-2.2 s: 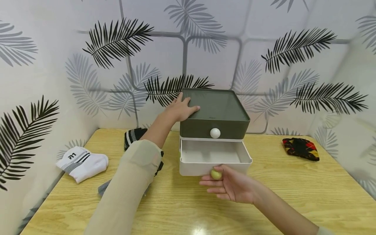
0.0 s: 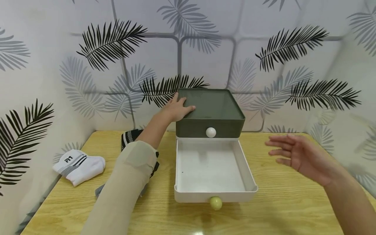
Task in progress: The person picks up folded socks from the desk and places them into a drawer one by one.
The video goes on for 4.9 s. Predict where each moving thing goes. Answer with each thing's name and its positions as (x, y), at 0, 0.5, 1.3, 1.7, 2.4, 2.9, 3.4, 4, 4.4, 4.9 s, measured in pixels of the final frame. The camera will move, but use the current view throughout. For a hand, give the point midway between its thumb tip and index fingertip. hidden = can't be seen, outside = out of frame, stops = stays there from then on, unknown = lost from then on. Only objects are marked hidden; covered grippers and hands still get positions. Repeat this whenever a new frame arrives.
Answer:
black, red and yellow argyle socks: (295, 145) (295, 145) (295, 145) (295, 145) (294, 143) (295, 148) (291, 152) stops

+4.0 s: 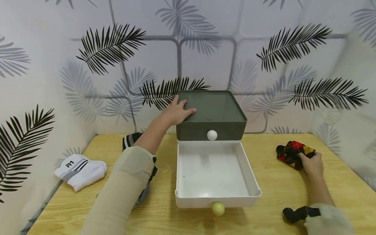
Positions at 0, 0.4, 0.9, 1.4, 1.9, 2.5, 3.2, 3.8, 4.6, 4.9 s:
black, red and yellow argyle socks: (295, 154) (295, 154) (295, 152) (299, 152) (300, 151) (292, 146) (277, 153) (228, 164) (199, 176) (196, 177)

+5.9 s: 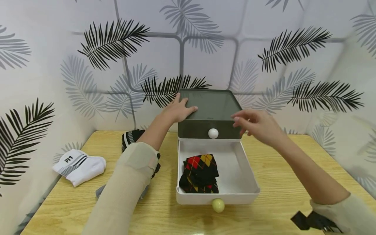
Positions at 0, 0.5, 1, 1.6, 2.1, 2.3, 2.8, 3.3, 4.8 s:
gray socks with blue label: (144, 191) (144, 191) (144, 191) (144, 191) (144, 191) (137, 192) (153, 180) (157, 171) (163, 164)
right hand: (230, 120) (231, 99) (227, 102) unknown

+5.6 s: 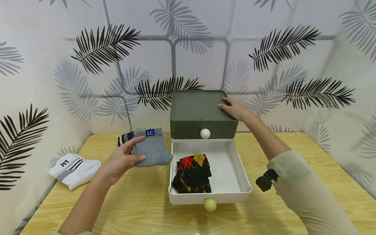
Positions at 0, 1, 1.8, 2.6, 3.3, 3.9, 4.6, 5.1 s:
white drawer with yellow-green knob: (209, 172) (209, 172) (209, 172) (209, 172) (209, 172) (209, 173) (207, 165) (205, 159)
gray socks with blue label: (150, 148) (209, 162) (223, 171) (222, 171) (213, 148) stops
left hand: (149, 144) (203, 154) (219, 166) (216, 160) (214, 210) (223, 195) (221, 175) (217, 163)

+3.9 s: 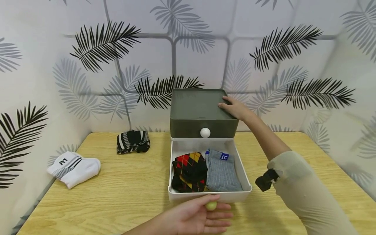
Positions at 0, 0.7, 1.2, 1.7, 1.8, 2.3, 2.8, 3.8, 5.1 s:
white drawer with yellow-green knob: (209, 172) (207, 165) (205, 158) (203, 153) (203, 151) (201, 146) stops
yellow-green drawer with dark knob: hidden hidden hidden hidden hidden (211, 159) (211, 159) (201, 160) (201, 173)
left hand: (223, 194) (221, 174) (217, 162) (215, 153) (215, 151) (213, 146) (208, 161) (208, 159) (210, 182)

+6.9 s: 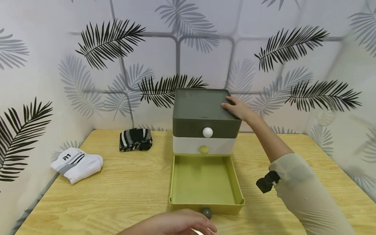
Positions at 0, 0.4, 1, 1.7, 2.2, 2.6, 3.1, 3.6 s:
white socks with black stripes: (77, 164) (77, 164) (77, 164) (77, 164) (78, 164) (78, 164) (80, 163) (91, 163)

